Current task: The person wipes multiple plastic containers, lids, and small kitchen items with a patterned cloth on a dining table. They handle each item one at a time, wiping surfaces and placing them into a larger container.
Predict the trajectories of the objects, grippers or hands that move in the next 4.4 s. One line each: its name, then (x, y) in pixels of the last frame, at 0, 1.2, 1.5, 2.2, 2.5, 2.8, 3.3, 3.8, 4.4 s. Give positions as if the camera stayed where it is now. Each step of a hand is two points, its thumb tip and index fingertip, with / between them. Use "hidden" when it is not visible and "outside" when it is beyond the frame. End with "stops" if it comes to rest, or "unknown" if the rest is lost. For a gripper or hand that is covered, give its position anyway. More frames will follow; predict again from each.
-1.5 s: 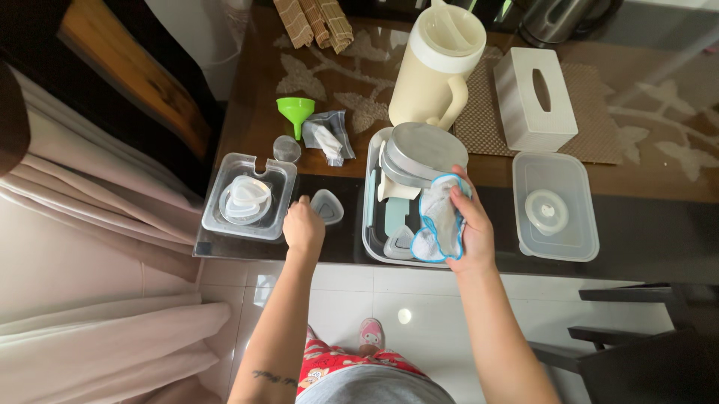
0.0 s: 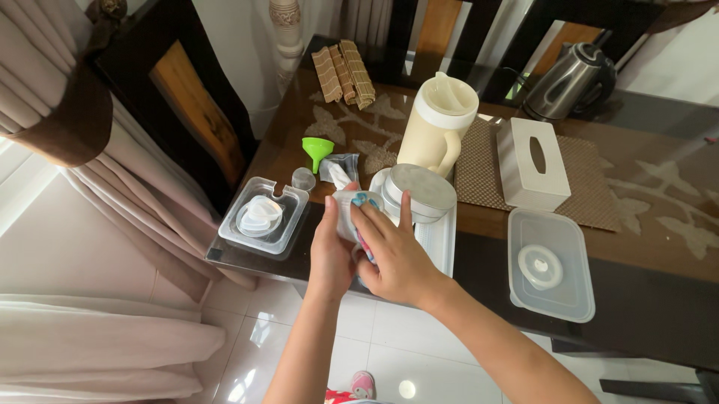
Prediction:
white patterned cloth with blue trim: (365, 213) (374, 239) (369, 271) (379, 251) (384, 258) (401, 256) (426, 220) (403, 217) (397, 207)
translucent triangular plastic container: (347, 214) (365, 218) (362, 222) (366, 223) (369, 223) (380, 226) (385, 221) (387, 234) (409, 242)
left hand: (327, 200)/(357, 184) (346, 197)/(362, 184) (349, 206)/(364, 197) (358, 202)/(373, 204) (350, 202)/(380, 205) (344, 208)/(379, 209) (341, 218)/(372, 206) (359, 219)/(380, 205) (401, 230)/(415, 231)
right hand: (361, 254)/(354, 205) (369, 250)/(360, 223) (358, 260)/(357, 235) (372, 261)/(364, 241) (381, 257)/(376, 233) (400, 236)/(396, 218) (458, 219)/(435, 189) (392, 261)/(387, 228) (414, 221)/(401, 214)

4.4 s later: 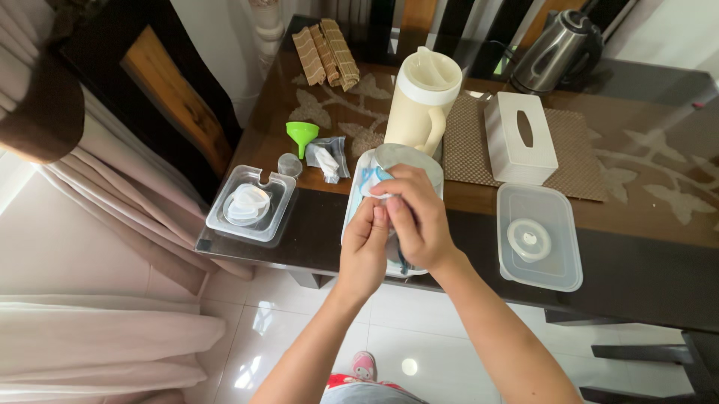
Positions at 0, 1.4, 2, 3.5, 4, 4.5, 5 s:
white patterned cloth with blue trim: (376, 185) (448, 227) (456, 221) (245, 164) (231, 135) (237, 155) (228, 230)
translucent triangular plastic container: (384, 219) (388, 220) (381, 229) (304, 229) stops
translucent triangular plastic lid: (249, 200) (249, 200) (249, 200) (246, 178) (236, 164) (230, 150) (221, 129)
left hand: (383, 209)/(398, 209) (378, 248)/(399, 209) (371, 254)/(392, 219) (246, 173)/(256, 164) (233, 173)/(240, 162) (211, 166)/(224, 155) (206, 148)/(210, 136)
right hand: (394, 199)/(381, 193) (481, 178)/(465, 186) (490, 175)/(476, 182) (250, 191)/(241, 168) (236, 146)/(230, 127) (245, 134)/(243, 123) (237, 175)/(233, 162)

